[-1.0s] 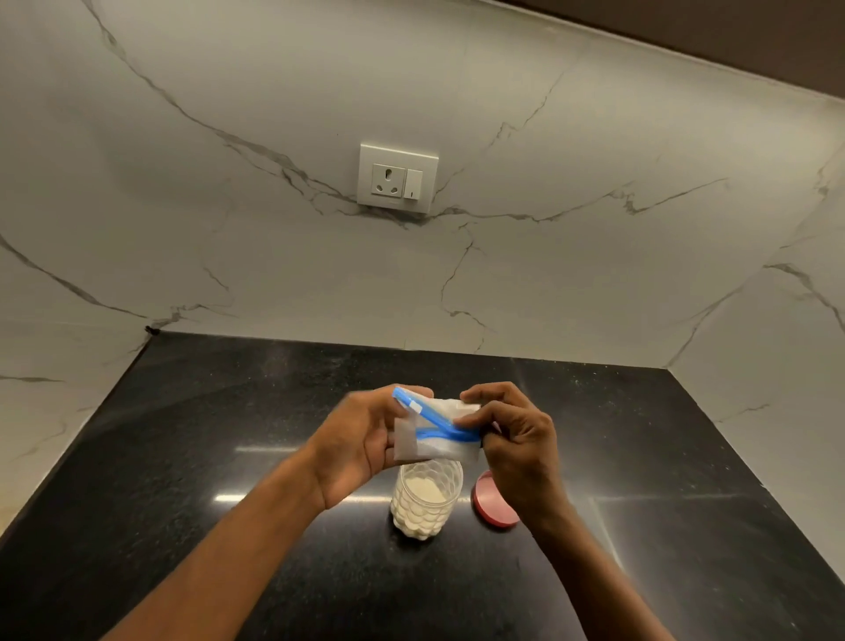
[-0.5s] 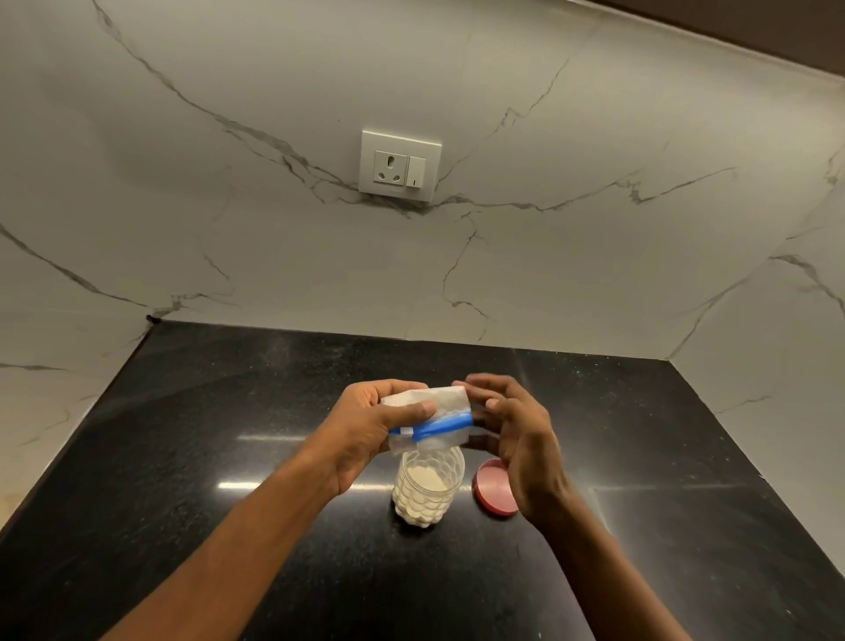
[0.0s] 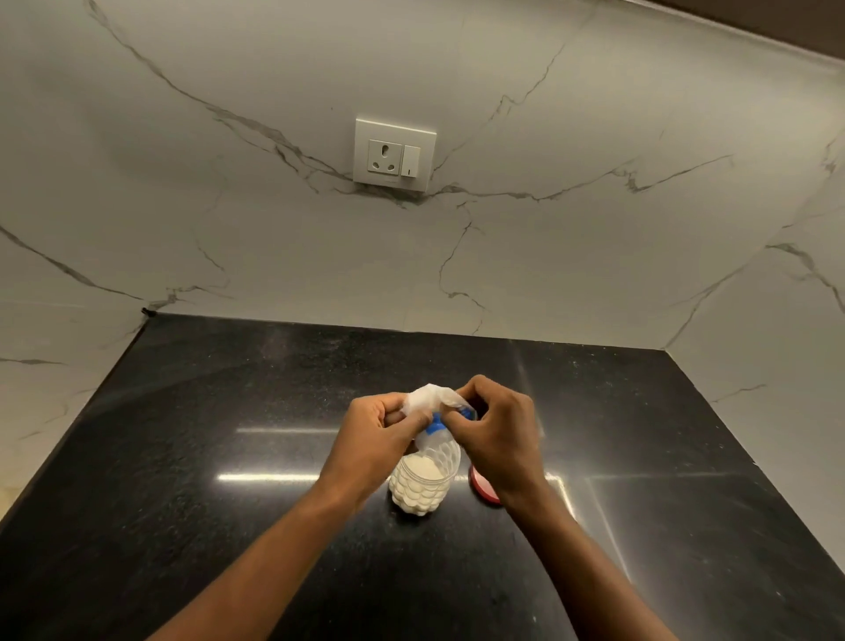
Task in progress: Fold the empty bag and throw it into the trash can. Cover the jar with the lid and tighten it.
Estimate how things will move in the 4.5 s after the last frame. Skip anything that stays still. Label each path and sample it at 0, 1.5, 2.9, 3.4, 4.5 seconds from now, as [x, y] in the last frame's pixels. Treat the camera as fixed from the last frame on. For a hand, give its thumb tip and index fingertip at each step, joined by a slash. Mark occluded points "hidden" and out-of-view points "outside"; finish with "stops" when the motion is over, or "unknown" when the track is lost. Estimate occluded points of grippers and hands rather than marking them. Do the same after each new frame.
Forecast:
clear zip bag with blue seal: [434, 408] [234, 489] outside stops
left hand: [431, 412]/[433, 398] [75, 554]/[83, 545] outside outside [387, 509]/[363, 462]
right hand: [440, 408]/[453, 408] [126, 587]/[135, 584] outside outside [482, 468]/[476, 456]

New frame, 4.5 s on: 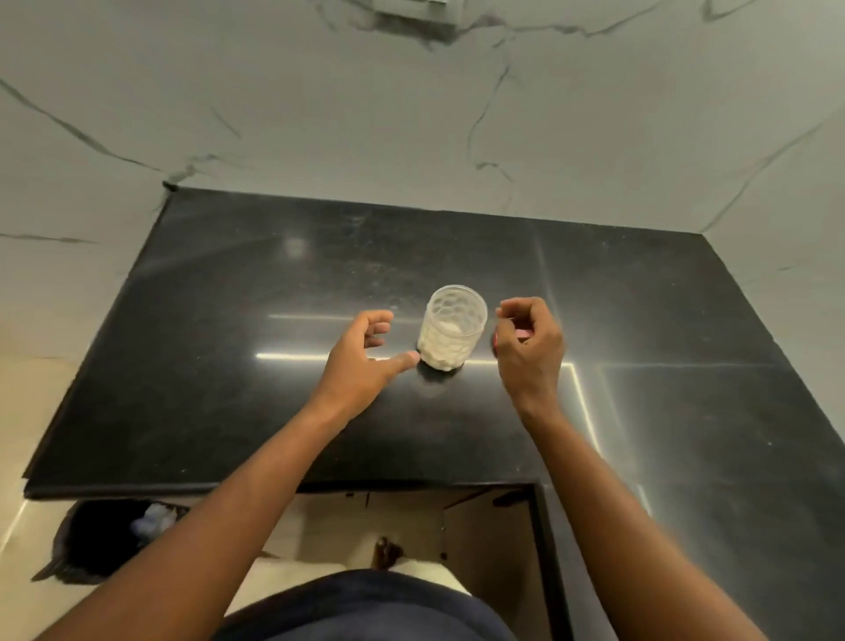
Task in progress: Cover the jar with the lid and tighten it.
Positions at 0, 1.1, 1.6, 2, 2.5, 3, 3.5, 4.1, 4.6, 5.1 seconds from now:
red round jar lid: [523, 336] [465, 303] [451, 306] [453, 313] [453, 316] [449, 313] [449, 317] [446, 313] [452, 314] [451, 307]
left hand: [416, 354]/[393, 316] [475, 346]/[451, 291] [477, 349]/[446, 296] [477, 350]/[448, 289] [477, 348]/[445, 294] [480, 349]/[445, 293] [478, 350]/[447, 293] [475, 351]/[444, 292] [478, 348]/[449, 292] [478, 346]/[444, 301]
right hand: [506, 322]/[501, 311] [452, 326]/[468, 294] [425, 294]/[478, 290] [457, 334]/[432, 297] [429, 278]/[478, 296] [453, 323]/[425, 291] [451, 339]/[422, 294] [436, 335]/[429, 281] [415, 288]/[470, 298] [427, 321]/[445, 275]

